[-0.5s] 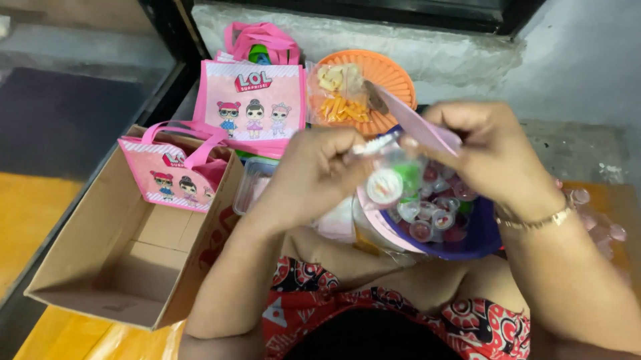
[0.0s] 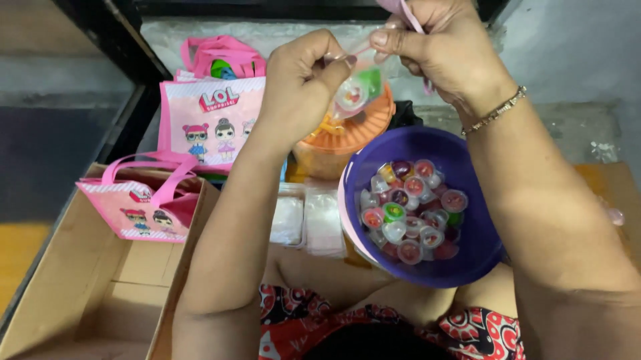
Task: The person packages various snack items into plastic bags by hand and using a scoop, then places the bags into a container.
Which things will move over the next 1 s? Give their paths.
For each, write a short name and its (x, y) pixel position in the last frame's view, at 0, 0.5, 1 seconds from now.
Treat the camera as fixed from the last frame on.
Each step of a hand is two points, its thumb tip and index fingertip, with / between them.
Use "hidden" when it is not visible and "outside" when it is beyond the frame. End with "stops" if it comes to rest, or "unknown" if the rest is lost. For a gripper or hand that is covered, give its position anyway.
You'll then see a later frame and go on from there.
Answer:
clear plastic bag of jelly cups: (358, 88) (375, 97) (360, 98)
pale pink plastic scoop: (407, 14) (382, 42) (378, 46)
left hand: (346, 67)/(340, 76) (359, 84)/(359, 90) (334, 101)/(328, 94)
right hand: (381, 42)/(379, 18) (390, 61)/(397, 67) (392, 60)/(390, 56)

